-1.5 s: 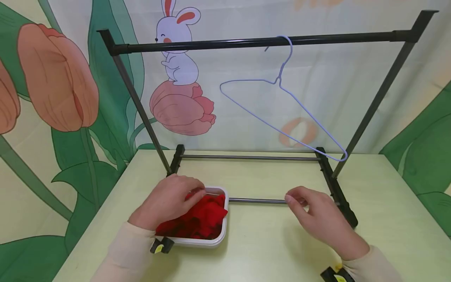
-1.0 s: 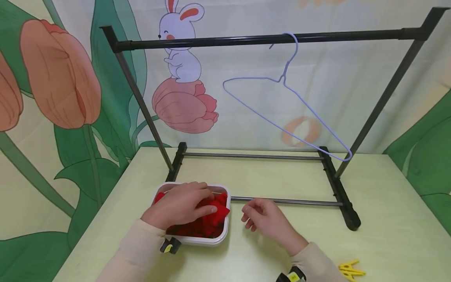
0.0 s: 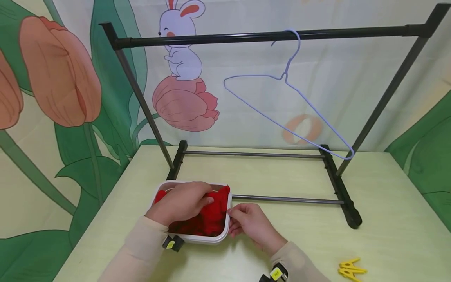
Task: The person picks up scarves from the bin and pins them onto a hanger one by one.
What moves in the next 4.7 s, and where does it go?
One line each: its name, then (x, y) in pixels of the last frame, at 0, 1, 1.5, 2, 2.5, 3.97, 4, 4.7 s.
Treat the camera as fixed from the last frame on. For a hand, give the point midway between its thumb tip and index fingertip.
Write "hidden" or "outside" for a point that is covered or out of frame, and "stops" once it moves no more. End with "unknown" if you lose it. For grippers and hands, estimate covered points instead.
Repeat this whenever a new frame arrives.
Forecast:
red fringed scarf: (206, 215) (194, 187) (193, 180) (193, 174) (198, 172) (225, 165) (226, 165) (238, 189)
light blue wire hanger: (286, 101) (286, 101) (286, 101) (285, 102) (276, 104) (260, 132) (259, 133) (246, 142)
left hand: (214, 194) (191, 153) (188, 141) (187, 132) (195, 130) (231, 117) (233, 117) (261, 151)
right hand: (226, 208) (227, 208) (259, 195) (327, 135) (320, 143) (310, 176) (309, 177) (299, 184)

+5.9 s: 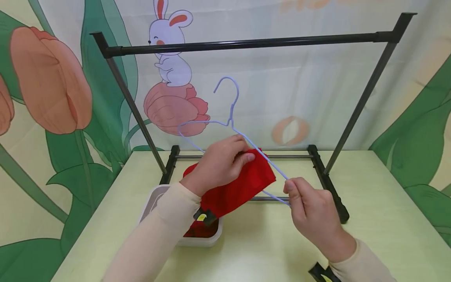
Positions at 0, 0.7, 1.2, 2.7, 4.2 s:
red fringed scarf: (233, 188) (238, 187) (219, 188) (228, 200) (242, 205)
light blue wire hanger: (232, 146) (221, 148) (230, 147) (229, 139) (231, 142)
white plastic bin: (181, 216) (181, 216) (181, 216) (181, 216) (203, 228)
left hand: (251, 157) (267, 153) (215, 151) (231, 163) (227, 180)
right hand: (281, 186) (271, 189) (277, 187) (278, 182) (282, 180)

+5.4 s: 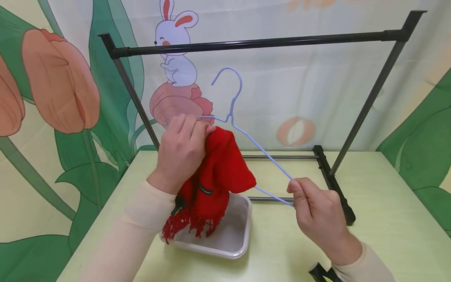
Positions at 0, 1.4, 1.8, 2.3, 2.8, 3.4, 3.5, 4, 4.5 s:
red fringed scarf: (213, 179) (228, 175) (230, 197) (251, 214) (242, 201) (247, 200) (249, 200) (246, 200) (233, 184)
light blue wire hanger: (231, 142) (242, 134) (233, 138) (231, 135) (235, 134) (239, 129) stops
left hand: (209, 129) (231, 178) (228, 154) (269, 176) (213, 153) (232, 184) (234, 186) (230, 180) (210, 151)
right hand: (286, 185) (292, 179) (282, 180) (281, 176) (288, 174) (296, 170) (296, 171) (298, 174) (298, 175)

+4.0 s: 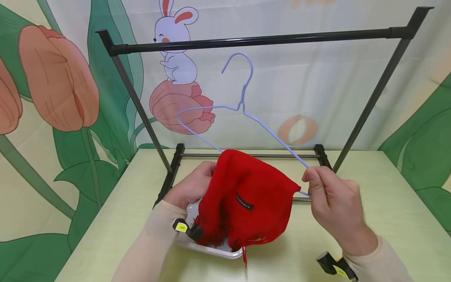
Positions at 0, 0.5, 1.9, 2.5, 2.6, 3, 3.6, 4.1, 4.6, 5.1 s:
red fringed scarf: (246, 200) (233, 184) (232, 185) (235, 183) (235, 182) (232, 183) (237, 188) (238, 192) (250, 202) (261, 199)
light blue wire hanger: (241, 132) (241, 129) (245, 127) (244, 134) (243, 135) (248, 133) (245, 133) (243, 132) (244, 130) (255, 125)
left hand: (230, 179) (209, 151) (203, 140) (203, 129) (201, 127) (190, 123) (226, 145) (257, 161) (271, 168) (229, 147)
right hand: (299, 175) (300, 175) (305, 176) (306, 179) (305, 179) (308, 179) (306, 176) (307, 175) (306, 173) (324, 168)

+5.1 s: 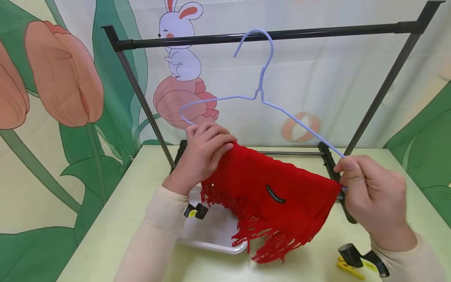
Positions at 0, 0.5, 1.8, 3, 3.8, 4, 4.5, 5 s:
red fringed scarf: (265, 196) (262, 194) (267, 190) (260, 181) (259, 182) stops
light blue wire hanger: (260, 122) (262, 127) (280, 126) (274, 112) (273, 116) (273, 116) (275, 118) (278, 121)
yellow clothespin: (350, 270) (350, 270) (350, 270) (350, 270) (349, 253) (352, 244) (327, 206) (264, 163)
left hand: (234, 144) (227, 143) (196, 133) (186, 126) (187, 129) (187, 129) (188, 132) (190, 133)
right hand: (329, 165) (334, 167) (351, 157) (346, 261) (348, 255) (350, 244) (332, 201) (268, 152)

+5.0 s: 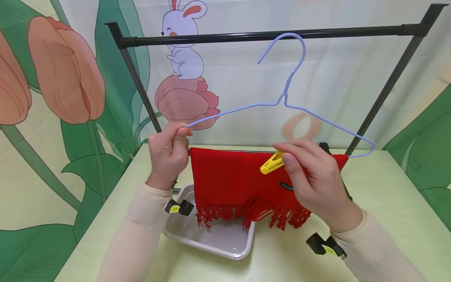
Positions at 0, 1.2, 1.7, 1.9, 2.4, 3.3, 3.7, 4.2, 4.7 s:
light blue wire hanger: (281, 121) (284, 122) (281, 119) (284, 122) (275, 122) (272, 122) stops
yellow clothespin: (273, 162) (198, 149) (197, 152) (198, 153) (190, 149) (192, 149) (192, 149) stops
yellow clothespin: (347, 252) (347, 252) (347, 252) (347, 252) (347, 252) (347, 252) (349, 240) (356, 223) (360, 193)
right hand: (272, 151) (196, 138) (196, 140) (197, 143) (260, 160) (342, 241) (342, 234) (344, 204) (356, 182)

